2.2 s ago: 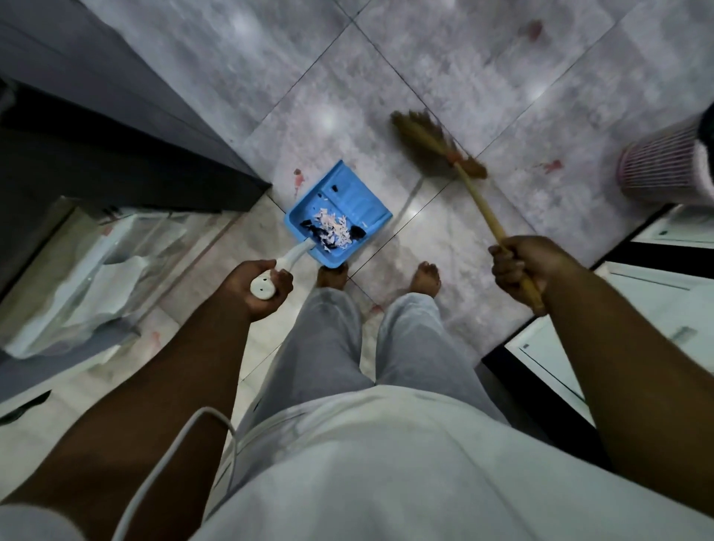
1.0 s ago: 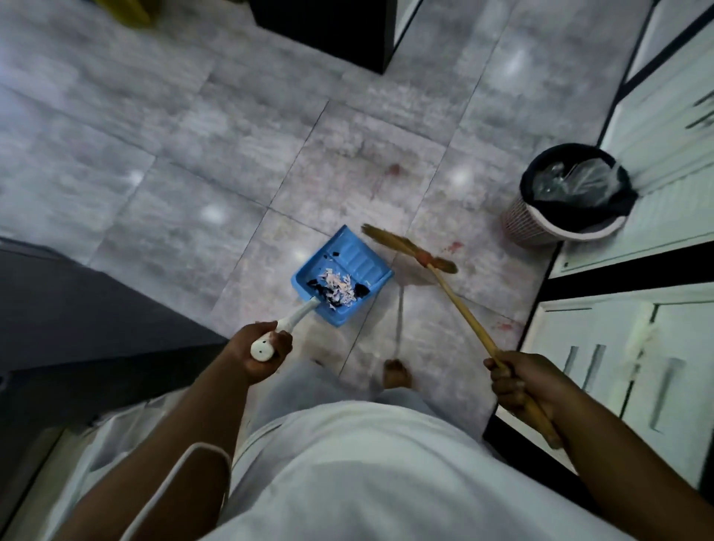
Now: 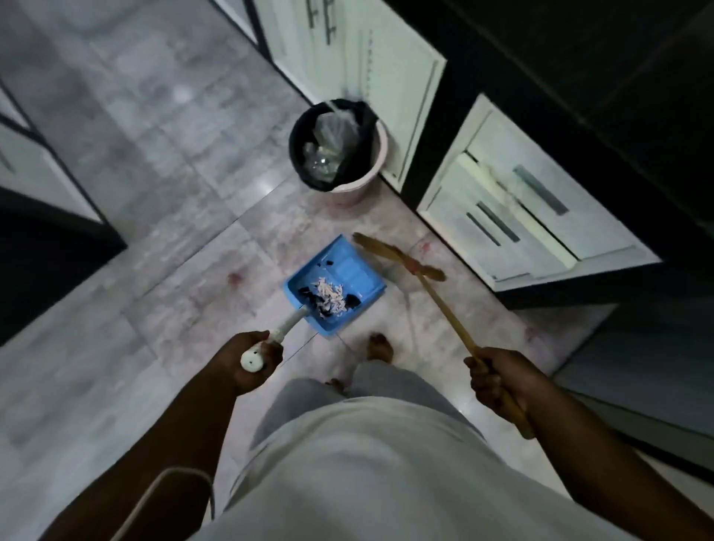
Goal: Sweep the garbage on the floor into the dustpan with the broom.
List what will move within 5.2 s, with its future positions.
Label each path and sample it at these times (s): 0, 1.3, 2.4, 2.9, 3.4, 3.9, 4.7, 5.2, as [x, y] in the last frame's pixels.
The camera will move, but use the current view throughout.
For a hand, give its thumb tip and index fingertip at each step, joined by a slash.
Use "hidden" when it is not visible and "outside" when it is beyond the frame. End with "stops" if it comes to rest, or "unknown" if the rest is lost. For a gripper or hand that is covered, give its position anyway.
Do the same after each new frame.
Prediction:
blue dustpan with white handle: [332, 287] [492, 471] outside outside outside outside outside outside
straw broom with wooden handle: [440, 303] outside outside outside outside outside outside outside
pile of white paper scraps and dark debris: [328, 297] [477, 457] outside outside outside outside outside outside
left hand: [275, 334]/[282, 338] [457, 395]/[452, 405] outside outside outside outside outside outside
right hand: [476, 359]/[476, 367] outside outside outside outside outside outside outside

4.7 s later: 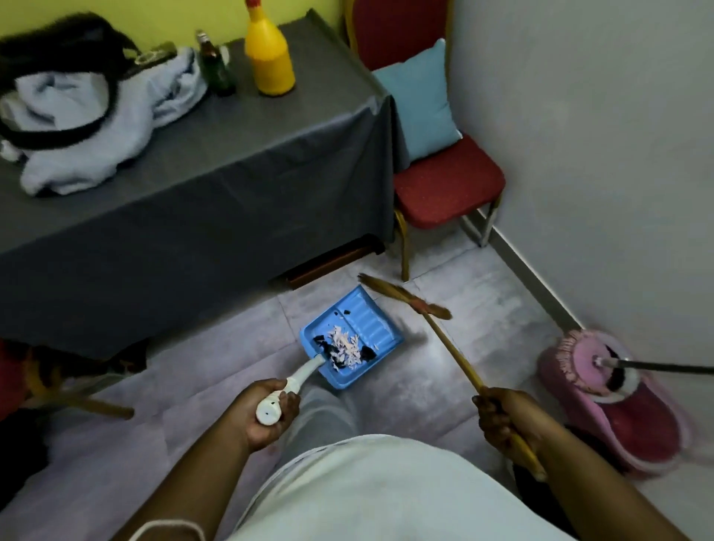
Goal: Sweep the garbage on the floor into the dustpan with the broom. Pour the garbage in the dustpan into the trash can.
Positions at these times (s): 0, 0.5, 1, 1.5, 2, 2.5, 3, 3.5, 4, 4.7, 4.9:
blue dustpan with white handle: [348, 339] [420, 266] [499, 272] [531, 270] [570, 303] [621, 373] [620, 393] [632, 398] [648, 444] [656, 425] [651, 412]
straw broom with wooden handle: [446, 341] [492, 326] [513, 380] [471, 374] [390, 414] [394, 425] stops
pile of white paper scraps and dark debris: [344, 348] [407, 313] [462, 311] [488, 332] [540, 363] [604, 425] [604, 440] [613, 452] [547, 460] stops
left hand: [288, 385]/[299, 393] [356, 262]/[356, 271] [429, 242]/[428, 251] [477, 226]/[473, 228] [520, 245]/[513, 252] [567, 315]/[558, 326] [562, 353]/[552, 351] [556, 369]/[552, 360] [525, 368]/[528, 363] [526, 359]/[531, 355] [525, 350]/[530, 348]
right hand: [483, 395]/[483, 404] [482, 387]/[482, 383] [477, 427]/[476, 421] [408, 393]/[406, 383] [332, 406]/[334, 395] [330, 416]/[332, 403] [327, 408]/[328, 396] [329, 407]/[328, 396] [332, 408]/[331, 396] stops

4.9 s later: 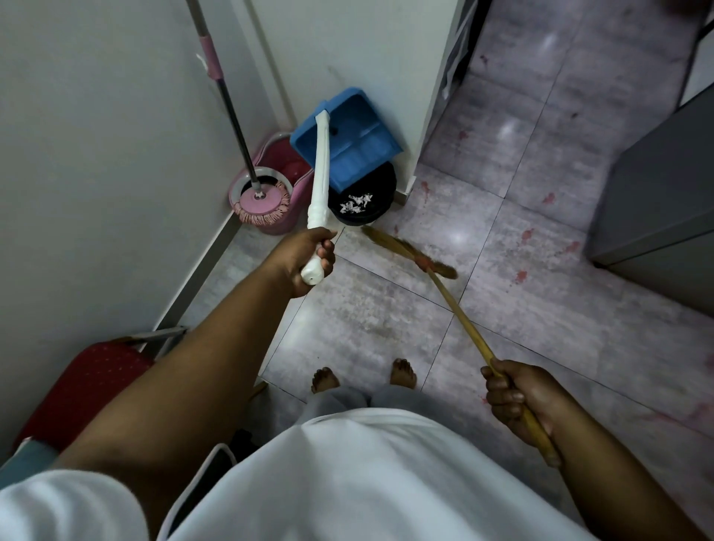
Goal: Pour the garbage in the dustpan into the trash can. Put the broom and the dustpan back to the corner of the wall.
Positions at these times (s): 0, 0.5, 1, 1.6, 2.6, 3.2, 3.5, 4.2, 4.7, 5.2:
blue dustpan with white handle: [343, 142] [387, 164] [472, 207] [553, 269] outside outside outside outside outside outside
straw broom with wooden handle: [456, 310] [493, 316] [559, 357] [581, 471] outside outside outside outside outside outside
left hand: [336, 239]/[331, 236] [370, 265]/[368, 263] [511, 262]/[483, 259] [554, 283]/[550, 282] outside outside outside outside outside outside
right hand: [491, 365]/[486, 373] [534, 378]/[530, 385] [599, 432]/[598, 440] outside outside outside outside outside outside outside

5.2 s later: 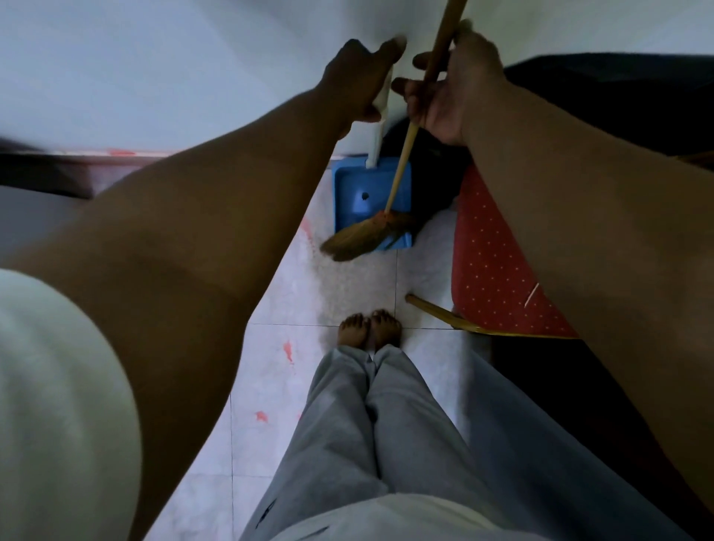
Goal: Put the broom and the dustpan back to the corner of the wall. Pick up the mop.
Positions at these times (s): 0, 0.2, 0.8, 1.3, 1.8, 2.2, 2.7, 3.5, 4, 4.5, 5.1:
straw broom with wooden handle: [403, 162] [399, 158] [396, 159] [398, 142] stops
left hand: [399, 41]/[381, 66] [394, 41]/[375, 60] [391, 73]/[367, 59] [379, 103]/[340, 88] [261, 250]/[239, 204] outside/[94, 510] outside outside outside outside outside
right hand: [461, 37]/[412, 68] [435, 52]/[417, 65] [413, 43]/[427, 48] [406, 108]/[422, 116] [363, 225]/[369, 216] [331, 463]/[316, 409] outside outside outside outside outside

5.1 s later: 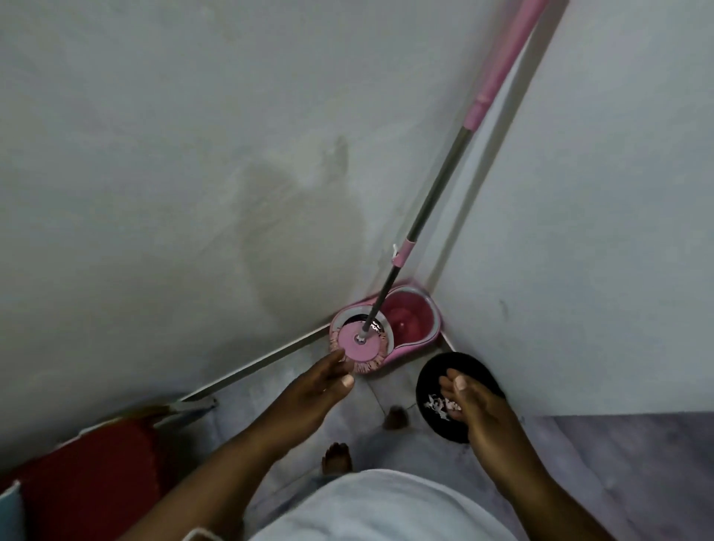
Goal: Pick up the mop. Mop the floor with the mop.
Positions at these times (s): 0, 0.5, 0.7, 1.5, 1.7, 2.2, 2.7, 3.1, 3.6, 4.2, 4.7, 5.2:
pink spin mop: [405, 250] [405, 250] [405, 250] [414, 235] [421, 230] [468, 222] [517, 317] [574, 525] outside outside outside outside
left hand: [351, 380]/[345, 349] [407, 246]/[399, 232] [422, 219]/[411, 208] [439, 205]/[433, 213] [444, 201]/[436, 211] [466, 185]/[464, 195] [517, 291]/[507, 296] outside outside unknown
right hand: [457, 381]/[440, 372] [479, 255]/[464, 264] [470, 197]/[457, 210] [444, 163]/[442, 166] [448, 151]/[445, 153] [492, 99]/[487, 115] [595, 210]/[583, 208] outside unknown

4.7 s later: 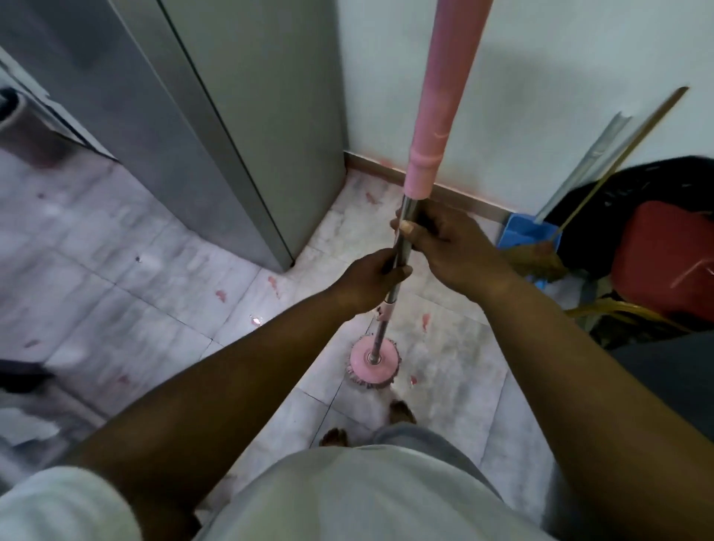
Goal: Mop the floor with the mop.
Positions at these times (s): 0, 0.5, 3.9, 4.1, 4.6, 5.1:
pink spin mop: [396, 271] [395, 217] [377, 317] [380, 319] [398, 343] [393, 274]
left hand: [409, 259]/[406, 263] [405, 208]/[403, 198] [398, 342]/[395, 340] [392, 351]/[392, 335] [414, 357]/[410, 365] [403, 287]/[407, 294]
right hand: [402, 216]/[398, 214] [385, 175]/[397, 161] [410, 348]/[383, 358] [396, 362]/[387, 373] [424, 402]/[409, 414] [412, 313]/[399, 315]

